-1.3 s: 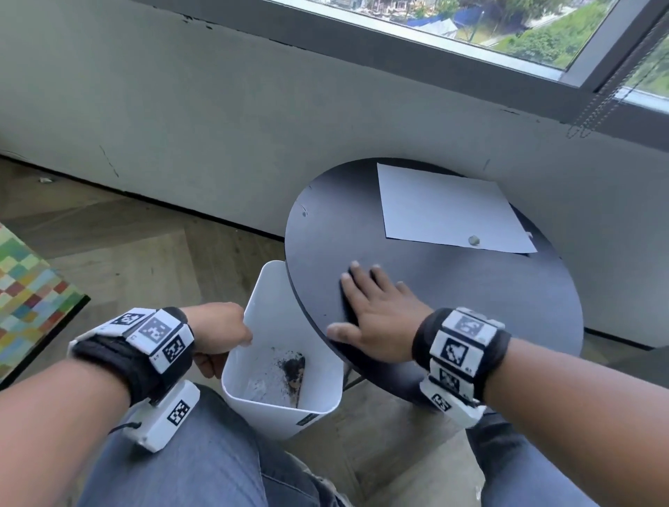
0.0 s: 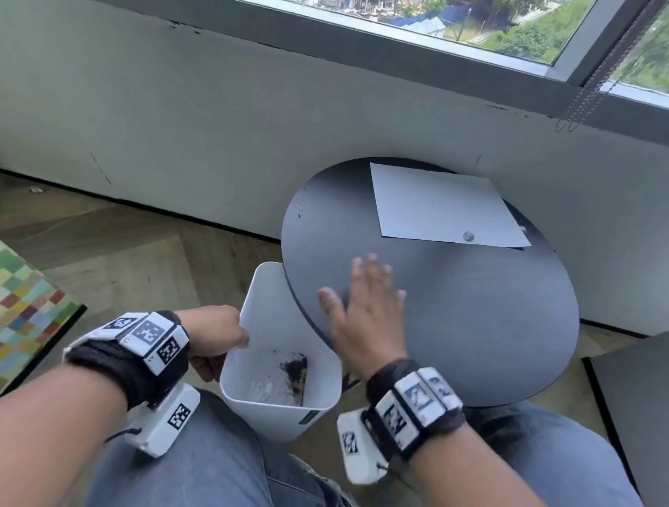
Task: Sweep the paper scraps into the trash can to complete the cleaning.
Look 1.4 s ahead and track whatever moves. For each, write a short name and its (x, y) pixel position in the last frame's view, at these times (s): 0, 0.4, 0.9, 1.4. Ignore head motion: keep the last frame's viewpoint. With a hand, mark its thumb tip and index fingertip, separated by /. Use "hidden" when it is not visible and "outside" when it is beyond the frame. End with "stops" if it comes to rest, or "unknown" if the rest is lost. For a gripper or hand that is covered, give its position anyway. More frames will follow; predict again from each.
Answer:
white plastic trash can: (281, 359) (266, 356) (261, 343) (254, 327)
left hand: (239, 342)/(236, 357) (235, 335)/(234, 356) (224, 327)/(220, 343) (232, 309)/(225, 318)
right hand: (323, 293)/(354, 262) (239, 310)/(256, 267) (280, 260)/(298, 226) (330, 306)/(331, 269)

